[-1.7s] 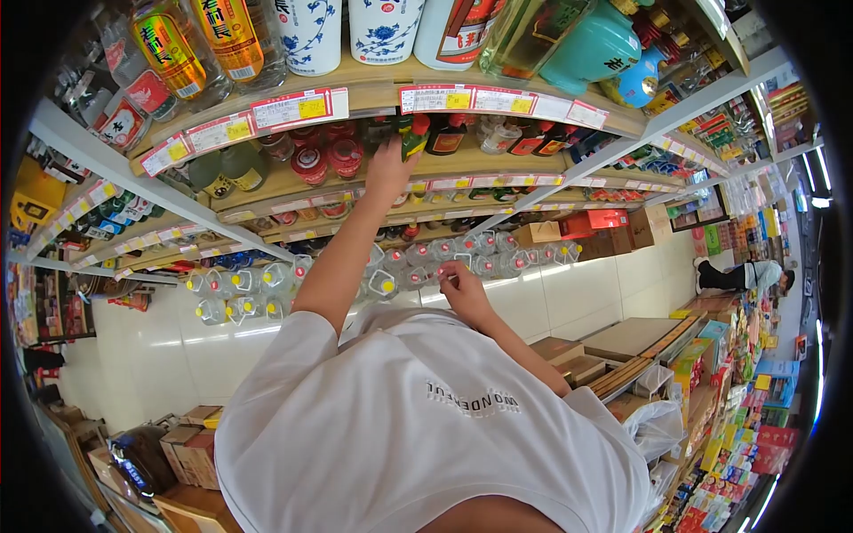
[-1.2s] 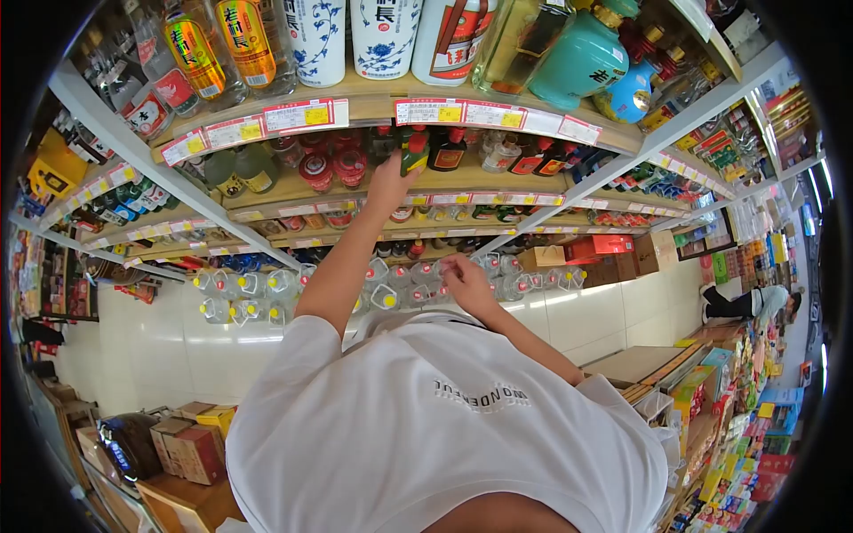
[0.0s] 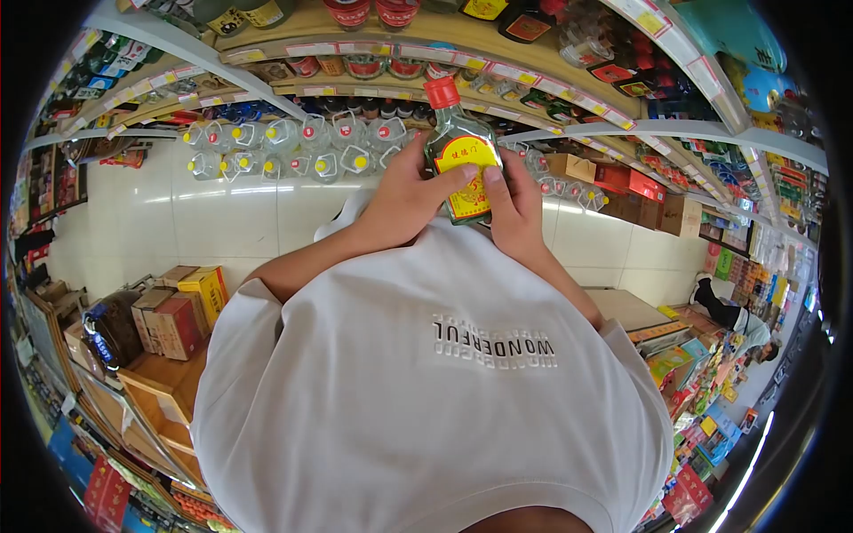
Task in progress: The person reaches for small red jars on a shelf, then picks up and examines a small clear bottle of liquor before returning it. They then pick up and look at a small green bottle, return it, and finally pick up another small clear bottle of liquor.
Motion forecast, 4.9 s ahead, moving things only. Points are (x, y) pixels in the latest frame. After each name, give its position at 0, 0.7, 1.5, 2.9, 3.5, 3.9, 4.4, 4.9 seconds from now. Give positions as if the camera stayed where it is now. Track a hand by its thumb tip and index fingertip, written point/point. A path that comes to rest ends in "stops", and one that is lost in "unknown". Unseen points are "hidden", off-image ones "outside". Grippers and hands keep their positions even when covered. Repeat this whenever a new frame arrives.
small green bottle with yellow label and red cap: (462, 157) (485, 155) (479, 163) (480, 160) (494, 20) (493, 8) (500, 7) (500, 7)
left hand: (470, 170)/(460, 146) (503, 179)/(494, 147) (487, 174)/(476, 142) (491, 177)/(472, 126) (499, 35)/(473, 5) (495, 22)/outside (501, 23)/outside (500, 20)/(465, 1)
right hand: (487, 169)/(480, 152) (508, 173)/(510, 146) (490, 188)/(508, 154) (491, 188)/(512, 151) (511, 166)/(537, 138) (547, 181)/(566, 164) (544, 181)/(563, 165) (537, 185)/(556, 165)

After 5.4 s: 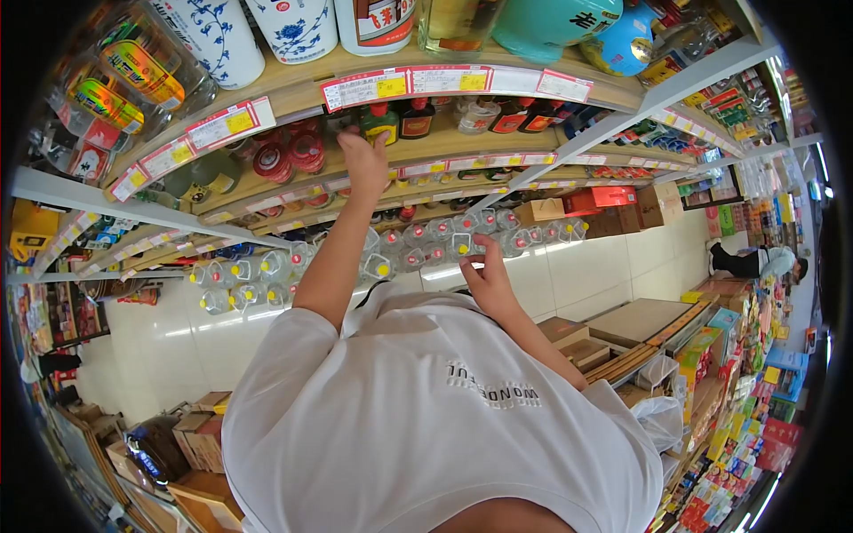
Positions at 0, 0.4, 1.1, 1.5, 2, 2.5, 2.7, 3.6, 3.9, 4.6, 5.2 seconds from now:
left hand: (389, 133)/(357, 130) (388, 136)/(356, 131) (389, 138)/(358, 129) (389, 138)/(358, 129) (389, 138)/(356, 128) (388, 139)/(357, 127) (387, 139)/(356, 127) (317, 167)/(283, 153) (314, 167)/(281, 152) (318, 168)/(280, 153) (349, 99)/(320, 73)
right hand: (462, 264)/(476, 240) (459, 267)/(471, 242) (460, 265)/(472, 242) (460, 265)/(472, 242) (460, 264)/(471, 242) (457, 264)/(468, 241) (456, 264)/(468, 241) (437, 268)/(446, 242) (428, 269)/(438, 241) (442, 267)/(450, 240) (457, 268)/(470, 243)

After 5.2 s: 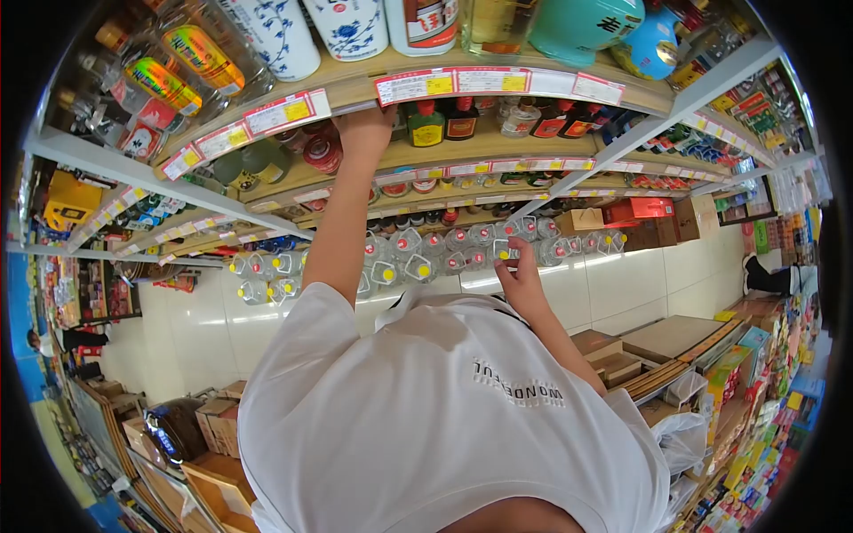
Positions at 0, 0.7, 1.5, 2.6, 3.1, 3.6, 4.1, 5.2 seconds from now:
small clear flat liquor bottle with red cap: (397, 123) (394, 124) (400, 157) (534, 218) (569, 239) (596, 254) (604, 250) (598, 247)
left hand: (397, 99)/(370, 72) (393, 105)/(375, 87) (381, 151)/(366, 143) (584, 233)/(566, 210) (619, 254)/(604, 235) (644, 270)/(632, 253) (650, 268)/(642, 255) (641, 268)/(633, 253)
right hand: (497, 264)/(510, 241) (503, 267)/(517, 246) (487, 257)/(491, 238) (586, 238)/(571, 225) (625, 258)/(609, 247) (647, 276)/(635, 263) (657, 278)/(646, 263) (646, 280)/(638, 266)

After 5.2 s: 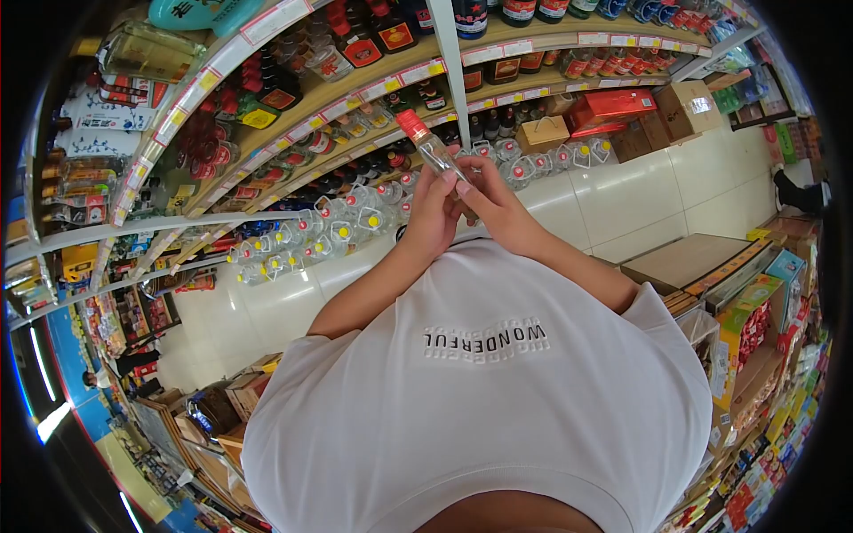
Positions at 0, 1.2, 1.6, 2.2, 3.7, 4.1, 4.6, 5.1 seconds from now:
small clear flat liquor bottle with red cap: (439, 159) (439, 163) (440, 162) (446, 175) (439, 155) (440, 160) (441, 163) (431, 153)
left hand: (446, 171)/(457, 153) (456, 183)/(451, 144) (462, 188)/(447, 139) (478, 206)/(450, 138) (447, 160)/(458, 147) (460, 181)/(447, 142) (468, 190)/(450, 140) (438, 160)/(449, 148)
right hand: (460, 187)/(457, 168) (459, 194)/(455, 162) (460, 199)/(457, 157) (467, 213)/(460, 158) (457, 180)/(458, 164) (457, 194)/(455, 157) (463, 203)/(455, 157) (449, 175)/(450, 164)

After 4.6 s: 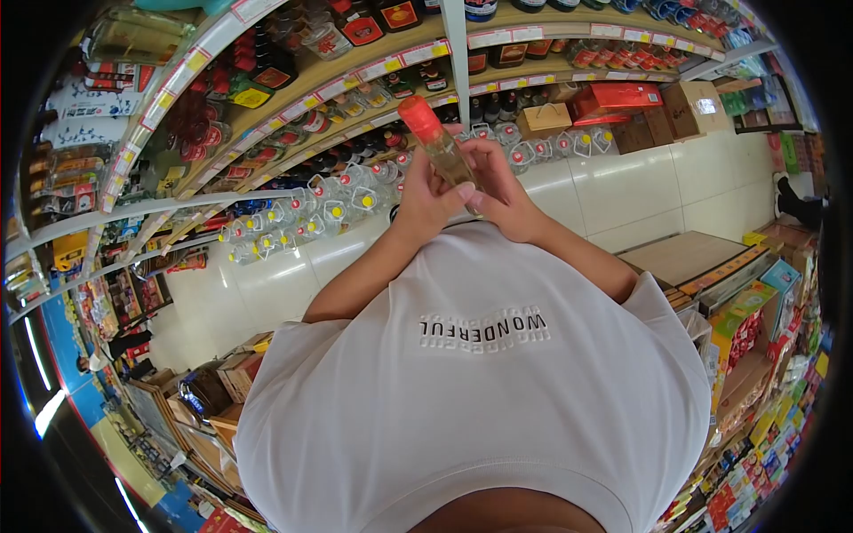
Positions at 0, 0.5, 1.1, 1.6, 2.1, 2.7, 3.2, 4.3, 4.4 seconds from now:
small clear flat liquor bottle with red cap: (444, 153) (433, 140) (396, 149) (398, 151) (412, 172) (361, 157) (218, 151) (208, 114) (207, 113)
left hand: (471, 184)/(454, 128) (440, 148)/(451, 136) (397, 151)/(413, 139) (335, 137)/(354, 121) (369, 137)/(374, 133) (318, 138)/(320, 136) (192, 141)/(192, 142) (200, 98)/(195, 91) (200, 97)/(194, 90)
right hand: (465, 196)/(459, 147) (451, 165)/(452, 153) (412, 164)/(413, 155) (423, 139)/(394, 141) (445, 159)/(410, 161) (446, 155)/(422, 162) (401, 175)/(388, 176) (312, 194)/(310, 190) (311, 195)/(309, 191)

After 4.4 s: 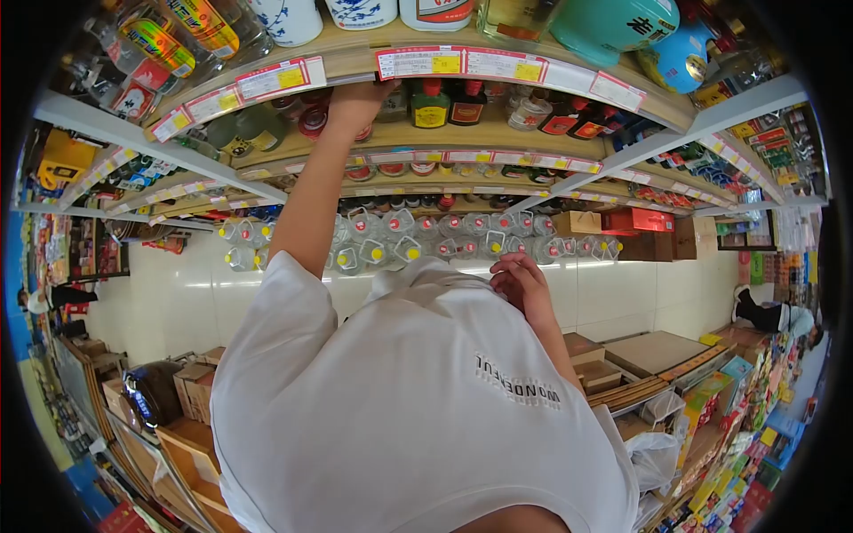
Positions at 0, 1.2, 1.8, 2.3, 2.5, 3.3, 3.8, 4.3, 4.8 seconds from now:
small amber liquor bottle with red label and cap: (561, 117) (561, 117) (561, 117) (561, 117) (561, 117) (561, 117) (561, 117) (565, 120) (585, 135)
left hand: (399, 78)/(389, 64) (397, 75)/(384, 58) (393, 75)/(383, 61) (395, 78)/(387, 64) (394, 83)/(388, 71) (541, 121)/(519, 94) (589, 117)/(570, 102) (581, 110)/(561, 102) (600, 130)/(584, 128)
right hand: (513, 265)/(505, 259) (506, 271)/(498, 266) (499, 272)/(493, 267) (500, 269)/(494, 264) (502, 269)/(495, 264) (552, 278)/(546, 271) (624, 263)/(619, 258) (647, 271)/(643, 267) (637, 264)/(631, 261)

